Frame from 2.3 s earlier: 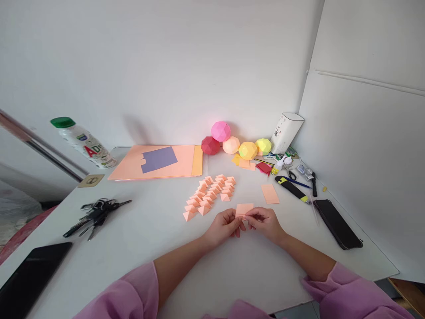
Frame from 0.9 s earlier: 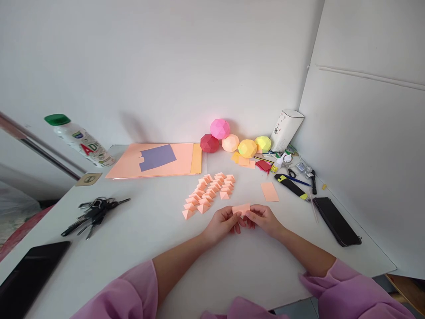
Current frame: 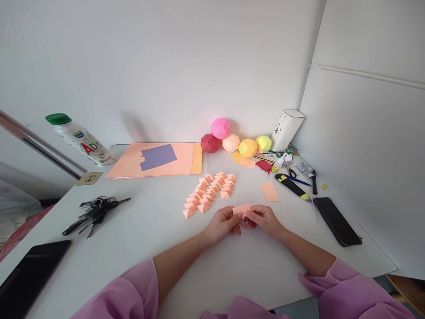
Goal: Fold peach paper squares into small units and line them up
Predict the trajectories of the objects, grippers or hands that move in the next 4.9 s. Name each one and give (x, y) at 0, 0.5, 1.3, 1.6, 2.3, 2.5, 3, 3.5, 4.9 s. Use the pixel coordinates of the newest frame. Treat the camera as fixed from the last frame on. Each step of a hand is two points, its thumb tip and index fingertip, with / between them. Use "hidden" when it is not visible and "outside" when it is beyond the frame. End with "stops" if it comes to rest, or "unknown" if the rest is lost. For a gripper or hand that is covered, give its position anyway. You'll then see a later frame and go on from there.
small folded peach paper: (241, 209) (241, 210) (245, 219) (239, 212) (246, 217) (251, 210) (245, 215) stops
left hand: (243, 212)/(242, 221) (246, 216)/(242, 223) (244, 226)/(242, 229) (242, 220)/(238, 233) (241, 226)/(240, 227) (239, 220)/(236, 220) (243, 216)/(243, 219) (247, 219)/(245, 218) (244, 211)/(243, 218)
right hand: (247, 212)/(247, 221) (247, 213)/(247, 222) (248, 226)/(245, 226) (251, 214)/(254, 216) (249, 223)/(249, 225) (252, 216)/(253, 221) (246, 216)/(246, 216) (247, 214)/(247, 217) (245, 221)/(245, 217)

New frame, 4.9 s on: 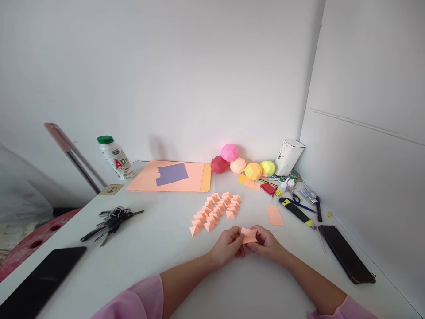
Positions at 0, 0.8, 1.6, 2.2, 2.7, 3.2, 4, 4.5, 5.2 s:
small folded peach paper: (249, 236) (250, 238) (249, 237) (248, 235) (254, 229) (249, 236) stops
left hand: (248, 232)/(247, 240) (249, 244)/(247, 247) (246, 248)/(246, 250) (247, 246)/(247, 246) (246, 244)/(243, 244) (251, 241)/(246, 248) (246, 229)/(239, 234) (246, 229)/(237, 238) (246, 230)/(237, 242)
right hand: (249, 243)/(249, 239) (249, 244)/(251, 245) (254, 246)/(252, 246) (251, 241)/(249, 241) (256, 235)/(255, 238) (253, 244)/(252, 249) (249, 242)/(253, 251) stops

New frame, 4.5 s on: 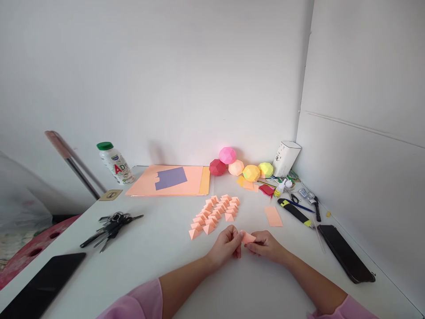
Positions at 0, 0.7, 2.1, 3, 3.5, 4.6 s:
small folded peach paper: (248, 237) (247, 238) (249, 236) (250, 246) (249, 245) (248, 229)
left hand: (245, 230)/(236, 240) (245, 232)/(236, 243) (247, 236)/(247, 234) (251, 242)/(248, 242) (251, 253)/(247, 250) (243, 231)/(245, 241)
right hand: (247, 245)/(252, 253) (247, 245)/(253, 254) (249, 241)/(244, 225) (249, 246)/(254, 247) (247, 248)/(253, 249) (255, 233)/(253, 234)

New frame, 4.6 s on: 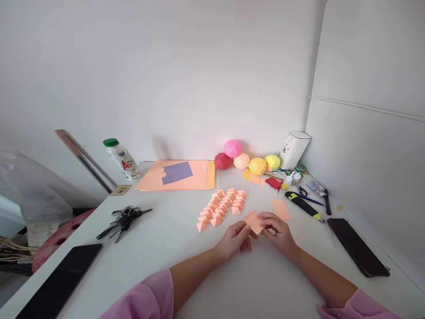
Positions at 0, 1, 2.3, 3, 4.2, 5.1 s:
small folded peach paper: (255, 222) (254, 227) (252, 225) (252, 226) (254, 231) (253, 230)
left hand: (251, 225)/(253, 235) (258, 234)/(256, 238) (255, 229)/(250, 236) (254, 230)/(250, 239) (254, 235)/(252, 241) (255, 235)/(252, 242)
right hand: (263, 227)/(261, 227) (258, 231)/(258, 235) (257, 227)/(256, 221) (257, 228)/(259, 236) (254, 237)/(259, 239) (256, 237)/(258, 240)

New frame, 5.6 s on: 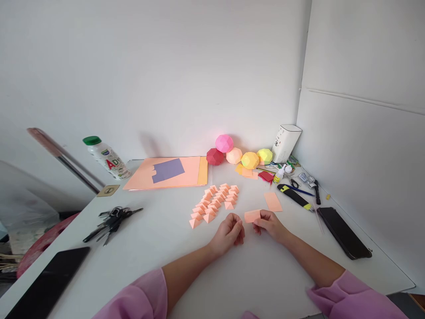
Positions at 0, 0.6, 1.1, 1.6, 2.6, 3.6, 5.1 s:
small folded peach paper: (252, 216) (244, 218) (246, 217) (249, 230) stops
left hand: (243, 220)/(240, 225) (245, 220)/(234, 219) (245, 221)/(240, 220) (246, 229)/(253, 225) (245, 226)/(242, 223) (248, 228)/(249, 236) (250, 232)/(249, 222)
right hand: (254, 221)/(256, 225) (257, 219)/(257, 218) (253, 220)/(250, 220) (250, 223)/(250, 225) (248, 229)/(252, 233) (249, 227)/(250, 225) (251, 223)/(252, 226)

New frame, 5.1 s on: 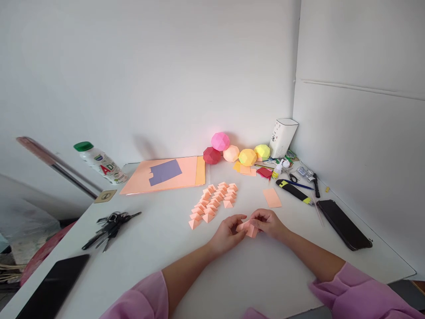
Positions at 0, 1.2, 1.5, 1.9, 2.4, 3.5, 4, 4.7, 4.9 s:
left hand: (249, 230)/(249, 219) (246, 225)/(245, 220) (245, 224)/(245, 221) (245, 223)/(246, 225) (244, 222)/(241, 227) (243, 218)/(239, 223) (241, 217)/(238, 223) (242, 220)/(238, 224) (244, 221)/(241, 226)
right hand: (250, 220)/(252, 223) (249, 223)/(243, 225) (249, 222)/(246, 226) (249, 223)/(246, 228) (248, 223)/(248, 230) (250, 220)/(250, 225) (250, 219)/(248, 220) (254, 220)/(255, 225) (251, 221)/(250, 221)

